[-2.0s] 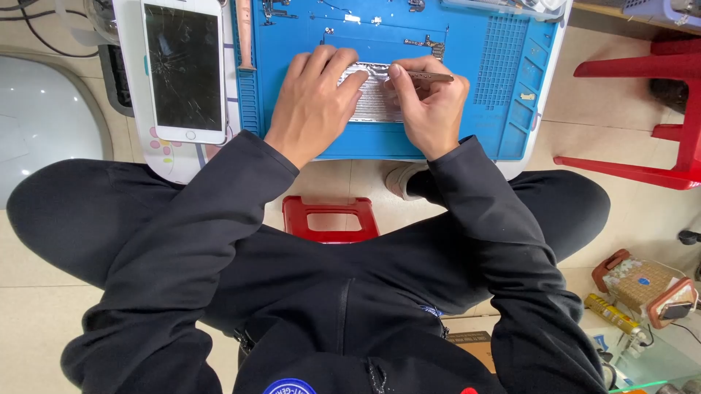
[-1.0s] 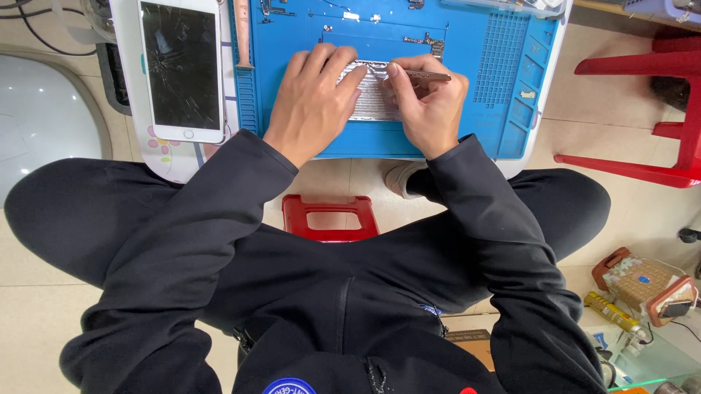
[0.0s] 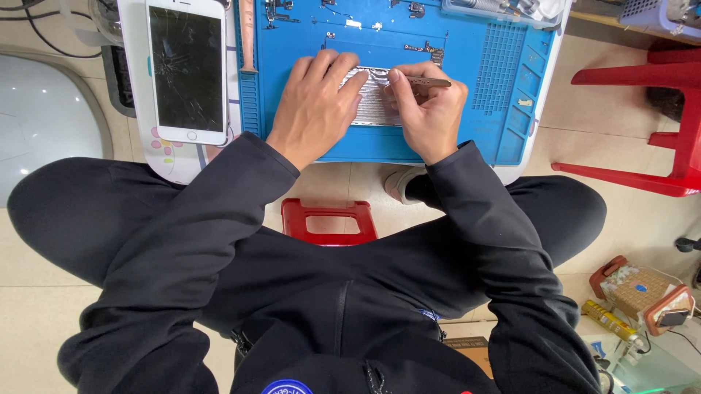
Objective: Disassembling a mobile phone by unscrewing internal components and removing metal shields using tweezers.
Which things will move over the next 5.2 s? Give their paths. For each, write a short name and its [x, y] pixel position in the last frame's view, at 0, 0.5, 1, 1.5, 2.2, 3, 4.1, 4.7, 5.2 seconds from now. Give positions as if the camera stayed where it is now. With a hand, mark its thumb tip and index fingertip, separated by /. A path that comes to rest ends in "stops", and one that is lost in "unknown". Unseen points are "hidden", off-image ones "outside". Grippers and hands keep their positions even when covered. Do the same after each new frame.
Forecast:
curved metal tweezers: [413, 79] [413, 80] [508, 34] [474, 89] stops
silver precision screwdriver: hidden hidden hidden hidden outside [486, 10] [398, 57] [397, 60] [384, 56]
left hand: [357, 89]/[364, 73] [357, 89]/[364, 73] [355, 92]/[364, 77] [375, 131]/[364, 77] stops
right hand: [393, 72]/[393, 77] [393, 73]/[392, 76] [480, 64]/[486, 49] [464, 93]/[473, 79] outside [456, 16]/[465, 0] [385, 65]/[387, 55] [378, 66]/[385, 59] [358, 52]/[382, 41]

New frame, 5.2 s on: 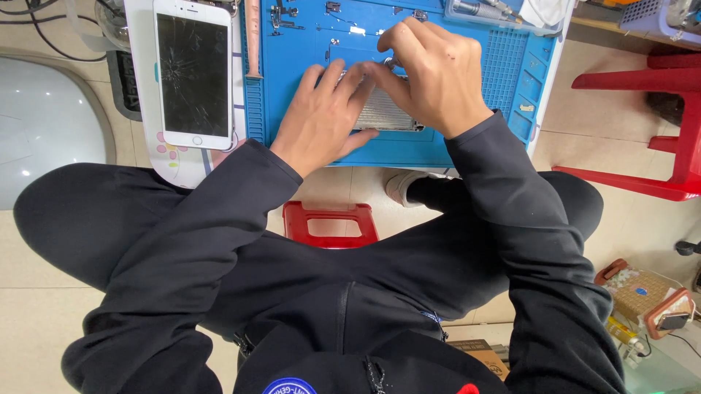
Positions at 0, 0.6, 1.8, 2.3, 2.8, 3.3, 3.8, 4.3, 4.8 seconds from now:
silver precision screwdriver: [388, 63] [376, 73] hidden hidden [390, 77] [437, 48] [476, 24] [509, 5] [516, 3]
right hand: [362, 59]/[386, 49] [387, 42]/[373, 41] [370, 48]/[366, 45] [372, 48]/[362, 48] [391, 47]/[383, 29] outside outside [519, 3]/[533, 2] [518, 4]/[530, 1]

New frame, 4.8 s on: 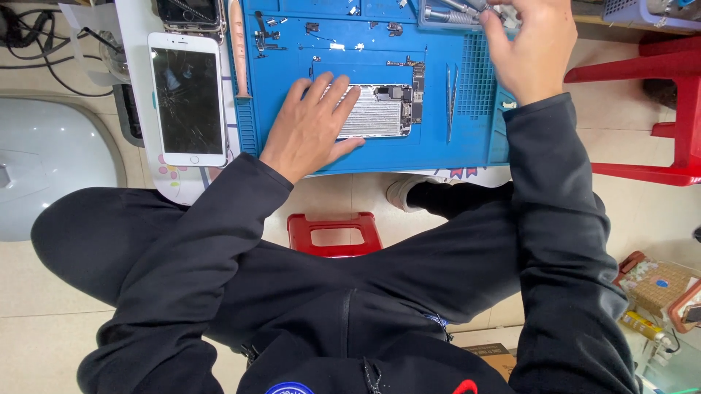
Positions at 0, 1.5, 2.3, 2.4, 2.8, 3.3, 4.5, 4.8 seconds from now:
curved metal tweezers: [451, 103] [451, 103] [451, 103] [451, 103] [452, 97] [461, 83] [392, 109] [389, 110]
silver precision screwdriver: [485, 9] [471, 5] stops
tiny metal phone part: hidden hidden hidden hidden hidden [355, 70] [360, 97] [360, 98]
left hand: [365, 140]/[355, 87] [326, 138]/[316, 100] [293, 13]/[278, 15] [291, 14]/[277, 17] [280, 12]/[270, 24] [347, 71]/[350, 79] [361, 101]/[362, 83] [362, 101]/[362, 85]
right hand: [487, 9]/[497, 5] [450, 98]/[459, 111] [451, 102]/[459, 112] [451, 103]/[459, 114] [449, 97]/[464, 100] [459, 83]/[468, 88] [406, 102]/[400, 105] [408, 99]/[400, 107]

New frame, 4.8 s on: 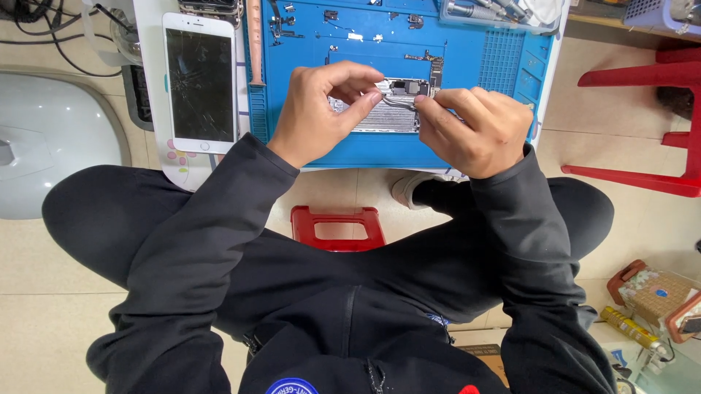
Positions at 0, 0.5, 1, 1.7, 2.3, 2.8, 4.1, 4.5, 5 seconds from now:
curved metal tweezers: [414, 105] [416, 103] [420, 105] [419, 106] [405, 110] [385, 128] [381, 128] [381, 129] [396, 116]
tiny metal phone part: [380, 91] [383, 95] [387, 98] [386, 97] [376, 103] [358, 130] [354, 129] [354, 129] hidden
left hand: [381, 95]/[383, 78] [386, 102]/[386, 81] [386, 101]/[386, 94] [383, 100]/[383, 94] [346, 126]/[356, 71] [336, 128]/[355, 70] [336, 129]/[360, 76] [336, 128]/[359, 75] [335, 124]/[344, 72]
right hand: [429, 95]/[421, 103] [433, 95]/[425, 98] [433, 103]/[428, 99] [436, 103]/[428, 100] [414, 107]/[411, 105] [389, 128]/[385, 124] [388, 125]/[382, 126] [389, 126]/[382, 126] [399, 116]/[394, 111]

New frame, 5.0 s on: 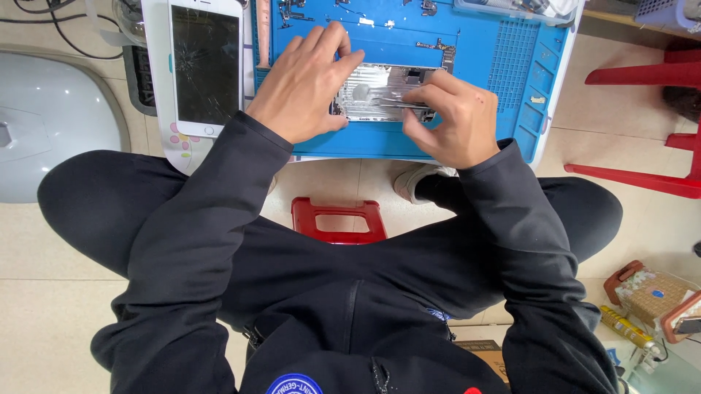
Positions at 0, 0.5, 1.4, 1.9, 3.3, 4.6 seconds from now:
curved metal tweezers: [407, 104] [420, 91] [426, 91] [427, 95] [440, 78] [417, 84]
tiny metal phone part: hidden hidden hidden hidden [352, 19] [382, 64]
left hand: [343, 112]/[355, 57] [345, 111]/[353, 63] outside outside [349, 20]/[357, 13] [380, 69]/[381, 61]
right hand: [411, 104]/[406, 100] [425, 93]/[423, 87] [427, 95]/[430, 89] [429, 99]/[431, 93] [437, 81]/[436, 78] [423, 85]/[429, 78]

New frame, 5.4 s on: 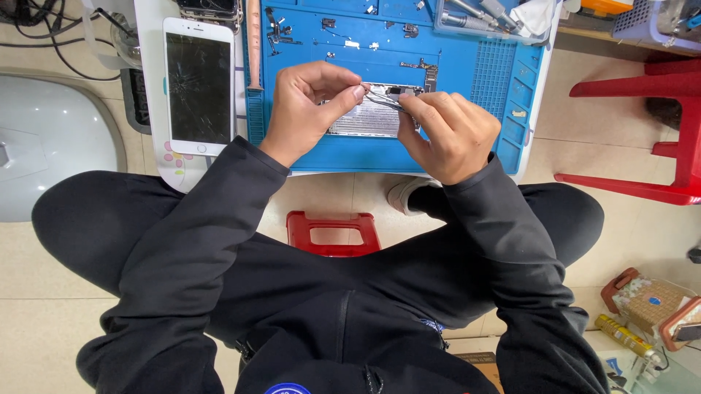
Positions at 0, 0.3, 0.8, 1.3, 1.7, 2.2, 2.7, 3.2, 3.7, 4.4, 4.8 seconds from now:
curved metal tweezers: [394, 103] [395, 103] [399, 102] [399, 103] [400, 103] [397, 104] [375, 128] [371, 131] stops
tiny metal phone part: [363, 85] [365, 85] [368, 90] [368, 91] [369, 92] [365, 93] [349, 124] [345, 132] stops
left hand: [364, 90]/[363, 84] [365, 90]/[366, 83] [370, 95]/[372, 87] [369, 95]/[369, 90] [371, 95]/[370, 90] [373, 111]/[371, 72] [328, 132]/[343, 80] [332, 131]/[351, 75] [331, 125]/[354, 74] [329, 124]/[355, 79] [332, 124]/[355, 80]
right hand: [409, 102]/[404, 99] [409, 101]/[403, 100] [410, 100]/[406, 100] [409, 104]/[409, 99] [410, 103]/[410, 100] [411, 105]/[407, 102] [381, 127]/[379, 127] [378, 128]/[376, 132] stops

